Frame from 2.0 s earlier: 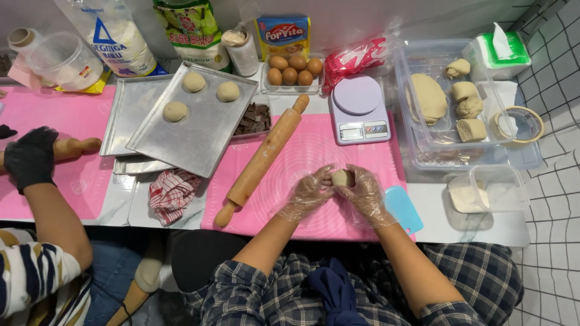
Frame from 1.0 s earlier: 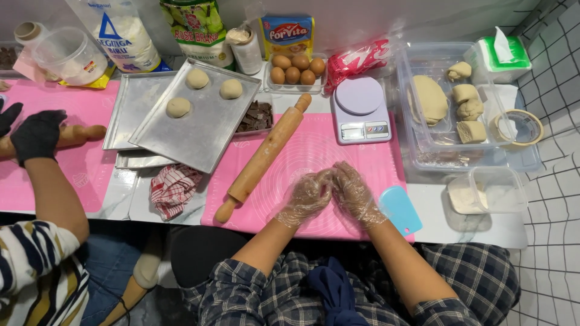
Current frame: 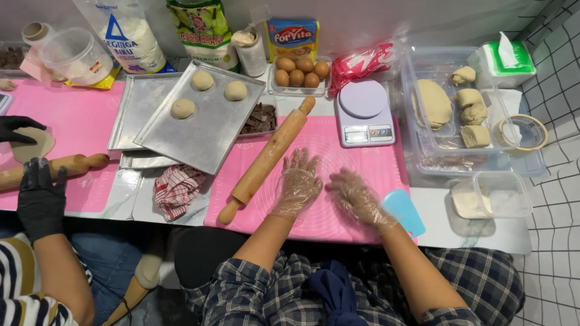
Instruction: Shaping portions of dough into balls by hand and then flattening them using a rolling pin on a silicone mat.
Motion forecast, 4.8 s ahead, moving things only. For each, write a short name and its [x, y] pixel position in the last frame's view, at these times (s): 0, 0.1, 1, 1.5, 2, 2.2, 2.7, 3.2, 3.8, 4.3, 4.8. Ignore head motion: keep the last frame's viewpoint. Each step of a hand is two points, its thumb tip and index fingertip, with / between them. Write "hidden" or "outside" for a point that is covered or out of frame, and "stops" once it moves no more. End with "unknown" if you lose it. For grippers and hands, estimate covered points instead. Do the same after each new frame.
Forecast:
left hand: [318, 183]/[316, 159] [317, 182]/[316, 158] [337, 213]/[334, 168] [336, 217]/[331, 167] [338, 215]/[331, 164] [338, 216]/[331, 164] [338, 216]/[332, 166] [339, 217]/[332, 166] [339, 217]/[332, 166] [338, 217]/[331, 167] [339, 208]/[336, 162]
right hand: [328, 200]/[326, 186] [332, 211]/[330, 199] [343, 178]/[336, 178] [347, 192]/[352, 192] [342, 184]/[338, 173] [345, 197]/[346, 184] [345, 188]/[355, 174] [344, 192]/[349, 175] [333, 193]/[338, 179] [351, 182]/[361, 179] [335, 199]/[356, 158]

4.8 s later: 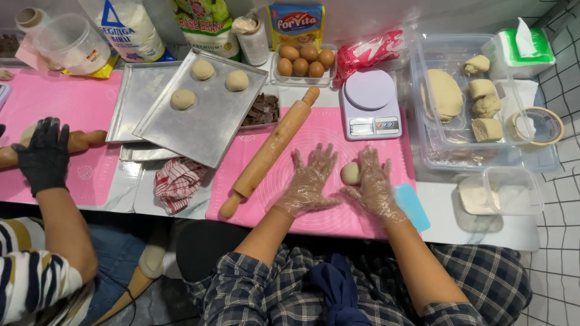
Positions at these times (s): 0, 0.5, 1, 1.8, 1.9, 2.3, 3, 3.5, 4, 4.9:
left hand: [341, 203]/[339, 155] [345, 201]/[345, 159] [344, 191]/[347, 160] [339, 187]/[340, 156] [342, 189]/[336, 153] [330, 195]/[335, 160] [338, 198]/[344, 171] [329, 190]/[325, 148] [338, 195]/[336, 154] [332, 193]/[334, 158]
right hand: [338, 193]/[360, 151] [343, 191]/[352, 166] [343, 195]/[350, 159] [345, 190]/[356, 161] [341, 189]/[356, 161] [338, 195]/[348, 162] [340, 182]/[348, 157] [330, 192]/[342, 161] [334, 198]/[347, 166] [330, 198]/[348, 160]

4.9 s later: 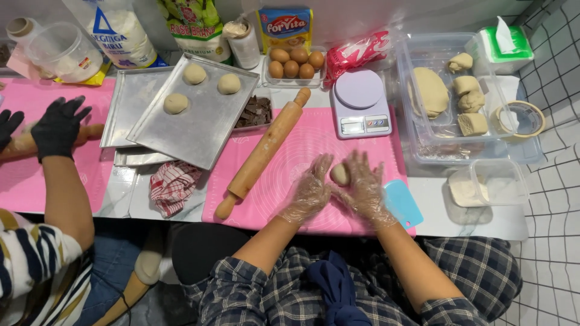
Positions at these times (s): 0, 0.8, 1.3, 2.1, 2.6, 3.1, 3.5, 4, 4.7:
left hand: [327, 189]/[328, 154] [347, 208]/[343, 170] [345, 206]/[330, 169] [348, 211]/[354, 181] [333, 201]/[339, 190] [328, 201]/[333, 162] [325, 195]/[323, 155] [340, 208]/[317, 164] [336, 194]/[318, 156]
right hand: [326, 195]/[343, 157] [343, 188]/[346, 159] [343, 185]/[349, 158] [342, 201]/[356, 163] [349, 194]/[357, 165] [332, 184]/[347, 162] [330, 192]/[347, 155] [333, 188]/[349, 154] [333, 192]/[346, 157]

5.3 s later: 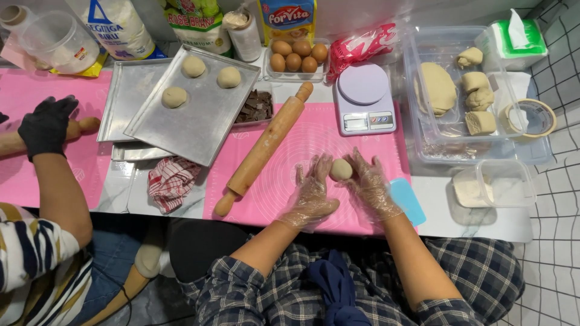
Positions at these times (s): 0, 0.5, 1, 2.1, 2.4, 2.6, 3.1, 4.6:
left hand: [334, 203]/[328, 155] [332, 204]/[335, 150] [348, 207]/[330, 162] [342, 209]/[327, 157] [337, 199]/[324, 160] [348, 214]/[331, 162] [337, 202]/[332, 154] [332, 201]/[328, 157]
right hand: [338, 187]/[351, 151] [343, 185]/[356, 155] [330, 189]/[349, 156] [330, 188]/[352, 159] [342, 184]/[345, 157] [342, 188]/[351, 157] [335, 185]/[341, 160] [336, 187]/[338, 162]

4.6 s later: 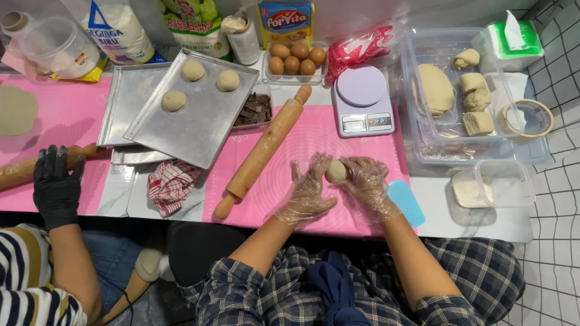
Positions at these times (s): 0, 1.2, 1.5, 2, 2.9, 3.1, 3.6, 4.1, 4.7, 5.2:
left hand: [333, 202]/[329, 158] [330, 193]/[324, 159] [323, 189]/[314, 152] [329, 191]/[318, 157] [332, 179]/[319, 140] [327, 176]/[320, 151] [321, 183]/[317, 147] [328, 189]/[334, 166] [327, 193]/[327, 159] [339, 190]/[339, 162]
right hand: [336, 189]/[339, 163] [329, 184]/[341, 156] [328, 183]/[340, 153] [332, 185]/[348, 156] [337, 183]/[347, 160] [333, 184]/[352, 156] [331, 186]/[347, 155] [332, 189]/[348, 149] [327, 198]/[329, 166] [332, 190]/[344, 157]

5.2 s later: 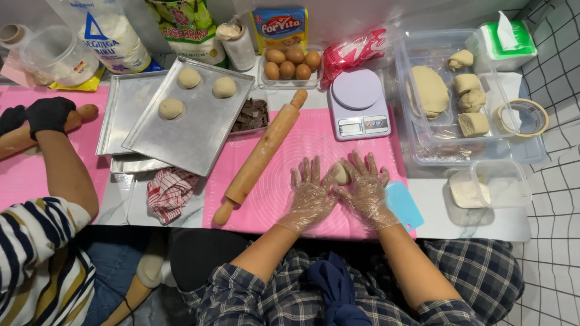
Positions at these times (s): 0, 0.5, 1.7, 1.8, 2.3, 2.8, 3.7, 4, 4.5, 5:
small dough ball: [339, 173] [340, 172] [338, 171] [338, 171] hidden hidden hidden hidden hidden [355, 168]
left hand: [336, 193]/[336, 166] [335, 203]/[338, 159] [334, 202]/[329, 164] [334, 193]/[329, 158] [320, 188]/[310, 149] [310, 179]/[309, 151] [332, 206]/[319, 157] stops
right hand: [330, 193]/[341, 160] [336, 192]/[348, 167] [339, 187]/[347, 155] [335, 187]/[349, 155] [328, 191]/[328, 168] [336, 177]/[343, 171] [353, 167]/[361, 166] [352, 165]/[359, 156] stops

